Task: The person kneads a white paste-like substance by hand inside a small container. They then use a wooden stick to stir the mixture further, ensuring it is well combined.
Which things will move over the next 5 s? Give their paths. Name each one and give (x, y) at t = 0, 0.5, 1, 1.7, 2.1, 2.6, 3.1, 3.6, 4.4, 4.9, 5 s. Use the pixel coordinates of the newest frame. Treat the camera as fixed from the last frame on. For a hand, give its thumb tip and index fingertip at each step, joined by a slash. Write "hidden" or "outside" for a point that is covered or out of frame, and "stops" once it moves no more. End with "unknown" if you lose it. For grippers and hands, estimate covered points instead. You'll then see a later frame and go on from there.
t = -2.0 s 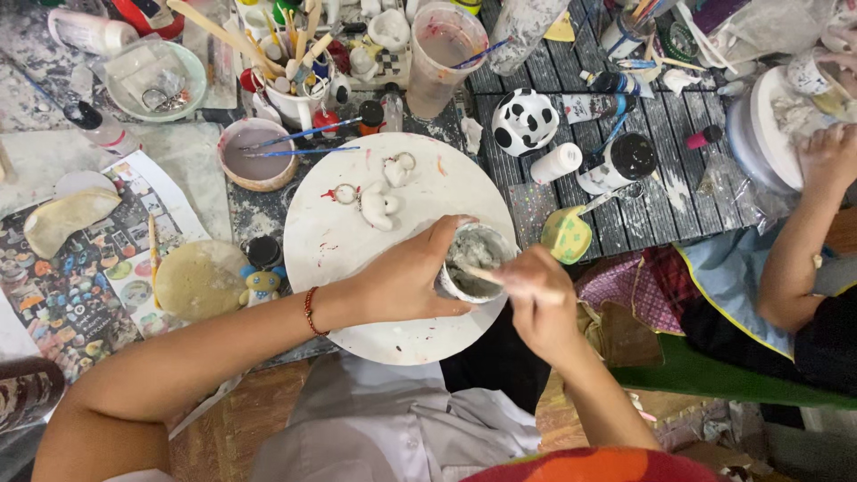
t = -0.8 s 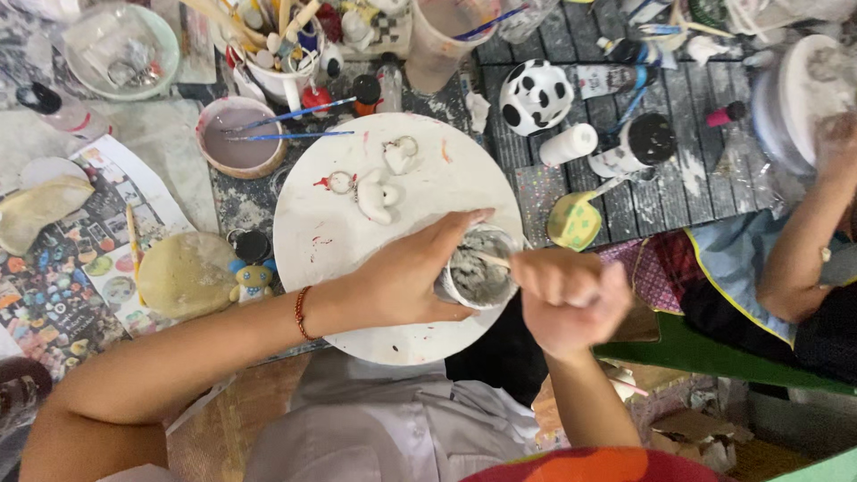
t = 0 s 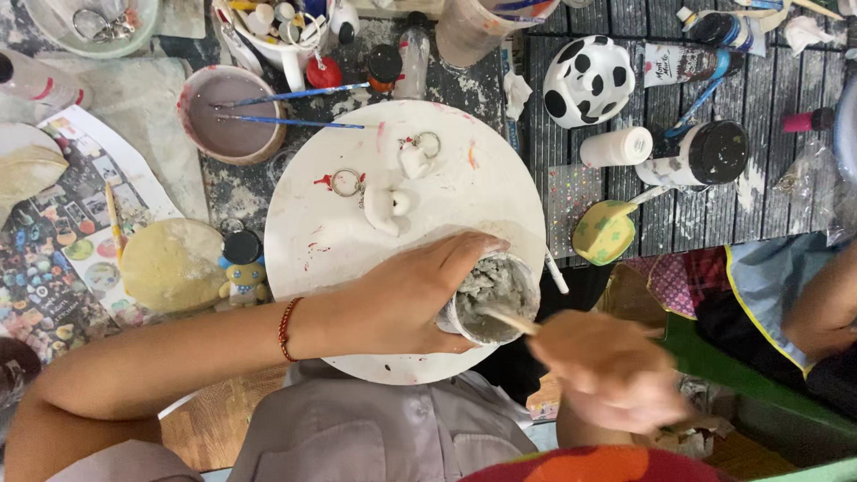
small cup of grey-white paste: (493, 297) (503, 296) (505, 300) (551, 408) (566, 388) (545, 370) (537, 349) (535, 348) (532, 341) stops
wooden stirring stick: (525, 325) (515, 331) (525, 336) (607, 412) (597, 390) (569, 376) (550, 368) (550, 366) (551, 353) (562, 368) (565, 369)
left hand: (479, 343)/(501, 243) (486, 346)/(507, 245) (488, 349)/(509, 247) (535, 456)/(572, 361) (557, 430)/(578, 349) (534, 396)/(564, 341) (529, 379)/(552, 325) (526, 380)/(549, 320) (526, 374)/(546, 314) stops
right hand: (632, 391)/(614, 393) (626, 388)/(591, 395) (613, 401)/(601, 412) outside (632, 477)/(616, 473) (644, 366)/(613, 385) (551, 366)/(576, 376) (552, 369)/(575, 372) (568, 378)/(555, 354) (581, 404)/(573, 378) (579, 404)/(575, 383)

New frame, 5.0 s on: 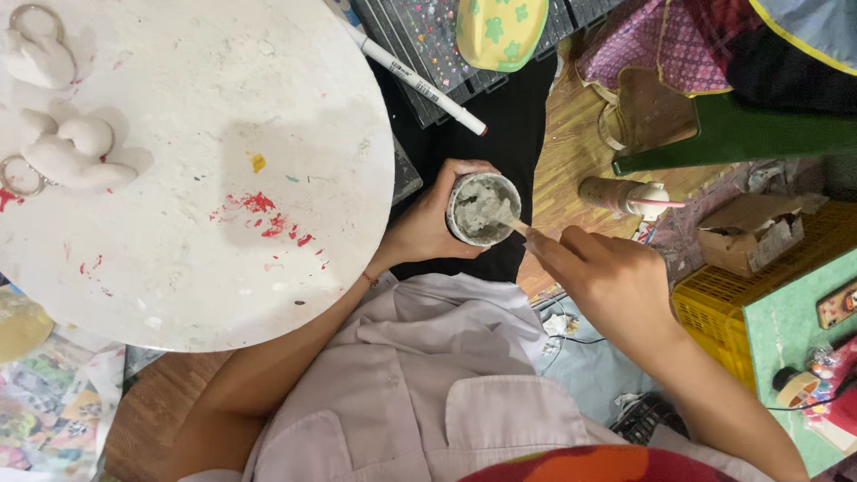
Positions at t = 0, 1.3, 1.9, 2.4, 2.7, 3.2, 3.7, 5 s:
small cup of grey-white paste: (482, 209) (491, 208) (489, 208) (491, 205) (496, 206) stops
wooden stirring stick: (520, 228) (494, 232) (502, 211) (494, 221) (524, 230) (497, 209) (501, 217) (513, 230)
right hand: (548, 262)/(535, 239) (523, 300)/(500, 289) (596, 228)/(548, 233) (547, 256)/(517, 258) (611, 288)/(569, 280) (545, 248)/(524, 252) (540, 252)/(529, 263) (629, 263)/(578, 263)

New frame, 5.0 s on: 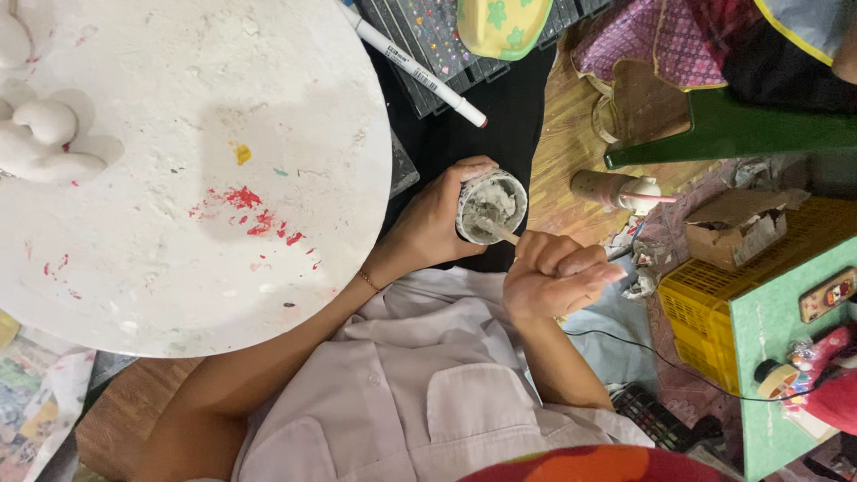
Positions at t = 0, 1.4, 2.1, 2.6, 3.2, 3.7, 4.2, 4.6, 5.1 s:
wooden stirring stick: (506, 236) (503, 244) (484, 247) (507, 240) (498, 226) (503, 231) (500, 225) stops
right hand: (621, 275)/(570, 272) (589, 312)/(542, 295) (485, 338)/(490, 313) (605, 285)/(555, 286) (579, 294)/(536, 272) (602, 298)/(551, 282) (593, 266)/(544, 259) (598, 270)/(549, 264) (597, 275)/(546, 264)

